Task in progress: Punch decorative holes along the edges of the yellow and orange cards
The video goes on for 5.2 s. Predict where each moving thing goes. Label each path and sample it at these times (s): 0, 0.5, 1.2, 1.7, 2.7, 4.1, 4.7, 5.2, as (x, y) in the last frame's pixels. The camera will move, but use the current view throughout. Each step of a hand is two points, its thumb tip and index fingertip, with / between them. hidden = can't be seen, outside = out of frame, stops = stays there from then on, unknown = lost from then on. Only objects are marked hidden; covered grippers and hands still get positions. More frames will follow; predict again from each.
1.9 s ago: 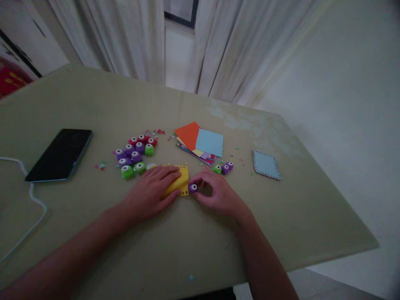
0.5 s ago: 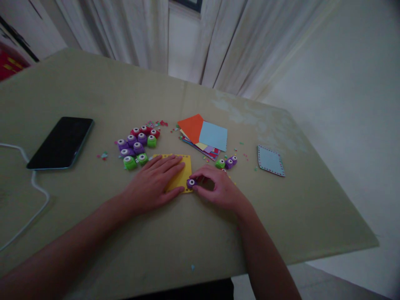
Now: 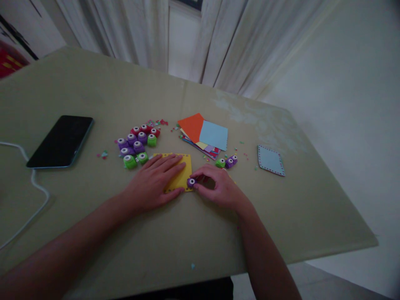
purple craft punch: (191, 182) (191, 182) (191, 183) (190, 183) (191, 183) (226, 172) stops
green craft punch: (142, 158) (142, 158) (142, 158) (142, 158) (142, 158) (143, 157) (196, 152) (192, 164)
left hand: (183, 188)/(186, 166) (183, 188)/(187, 165) (183, 187)/(187, 165) (183, 187)/(186, 165) (183, 187)/(186, 166) (178, 184)/(183, 171) (180, 181)/(185, 168) (180, 174)/(182, 164)
right hand: (194, 185)/(190, 180) (193, 185)/(190, 180) (193, 183)/(191, 180) (190, 181)/(192, 178) (193, 182)/(200, 176) (141, 161)/(142, 155) (194, 148)/(196, 148) (192, 160)/(197, 161)

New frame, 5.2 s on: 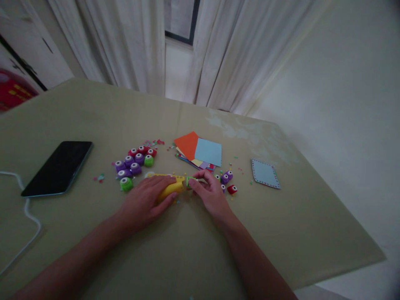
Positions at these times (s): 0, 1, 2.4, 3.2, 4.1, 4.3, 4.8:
yellow card: (171, 187) (163, 183) (168, 186) (170, 186) stops
green craft punch: (188, 182) (174, 192) (185, 183) (184, 191) (185, 193) (184, 194) (182, 195)
left hand: (176, 193)/(178, 183) (170, 186)/(171, 175) (173, 193)/(176, 181) (175, 198)/(176, 182) (175, 196)/(177, 181) (175, 197)/(178, 182) (175, 202)/(179, 181)
right hand: (187, 180)/(192, 179) (178, 195)/(178, 185) (181, 190)/(189, 181) (185, 195)/(185, 187) (185, 198)/(185, 189) (184, 200)/(184, 192) (185, 198)/(180, 191)

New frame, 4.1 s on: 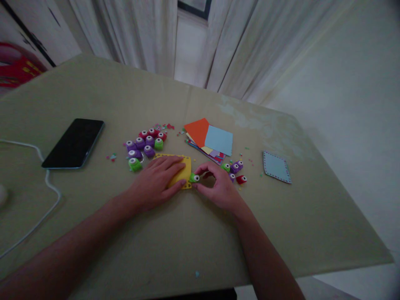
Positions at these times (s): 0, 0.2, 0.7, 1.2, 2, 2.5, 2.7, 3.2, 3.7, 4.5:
green craft punch: (194, 178) (193, 180) (191, 180) (191, 180) (191, 180) (191, 179) (191, 179) (192, 179) (199, 178) (220, 169)
left hand: (184, 180)/(186, 167) (184, 181)/(187, 167) (184, 187)/(188, 167) (184, 186)/(188, 166) (185, 185)/(188, 165) (185, 186)/(188, 166) (185, 186)/(188, 166) (185, 186)/(188, 166) (184, 185)/(188, 166) (186, 198)/(192, 173)
right hand: (194, 183)/(195, 175) (193, 185)/(193, 177) (194, 184)/(189, 176) (193, 182)/(189, 177) (190, 177)/(192, 174) (189, 178)/(197, 176) (190, 178)/(200, 176) (190, 179)/(201, 178) (198, 178)/(195, 174) (143, 153)/(148, 147)

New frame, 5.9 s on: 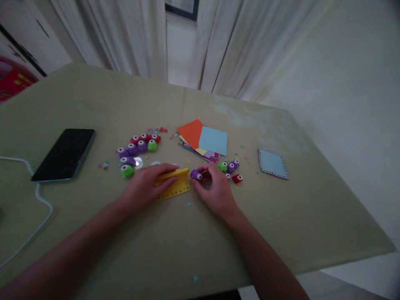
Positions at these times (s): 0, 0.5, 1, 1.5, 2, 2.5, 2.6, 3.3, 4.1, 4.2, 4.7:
purple craft punch: (196, 175) (195, 178) (194, 180) (192, 179) (189, 180) (190, 182) (190, 182) (189, 182) stops
left hand: (177, 177)/(179, 169) (180, 179)/(180, 171) (179, 176)/(178, 170) (180, 180)/(180, 169) (182, 193)/(184, 174) stops
right hand: (194, 180)/(197, 174) (193, 183)/(195, 175) (196, 183)/(190, 178) (191, 181)/(187, 176) (191, 182)/(185, 177) (191, 183)/(186, 178) (191, 183)/(186, 178) (190, 177)/(188, 175) (187, 180)/(187, 179) stops

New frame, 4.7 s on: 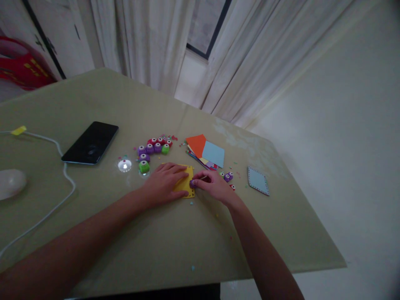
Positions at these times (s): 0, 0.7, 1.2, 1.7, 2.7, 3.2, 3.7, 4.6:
purple craft punch: (193, 184) (193, 183) (195, 182) (206, 182) (225, 183) stops
green craft punch: (166, 149) (166, 149) (166, 149) (166, 149) (200, 179) (199, 180) (197, 184) (193, 184)
right hand: (192, 182)/(192, 181) (188, 183)/(199, 181) (191, 181)/(193, 178) (217, 183)/(214, 177) (202, 182)/(195, 175) (197, 185)/(199, 178) (197, 188)/(196, 180) (195, 188)/(192, 181)

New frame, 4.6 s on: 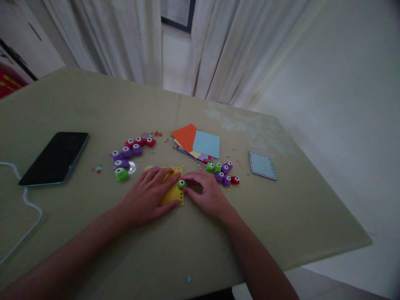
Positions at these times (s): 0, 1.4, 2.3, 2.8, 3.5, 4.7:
green craft punch: (182, 184) (182, 184) (182, 185) (183, 183) hidden (223, 174)
red craft punch: (151, 142) (151, 142) (151, 142) (151, 142) (151, 142) (199, 174)
left hand: (179, 200)/(182, 175) (180, 200)/(182, 175) (179, 200)/(181, 175) (177, 194)/(177, 172) (176, 192)/(176, 172) (180, 194)/(182, 170)
right hand: (184, 189)/(180, 182) (180, 183)/(184, 179) (180, 184)/(187, 182) (181, 182)/(181, 178) (215, 169)/(209, 162) (198, 178)/(194, 175)

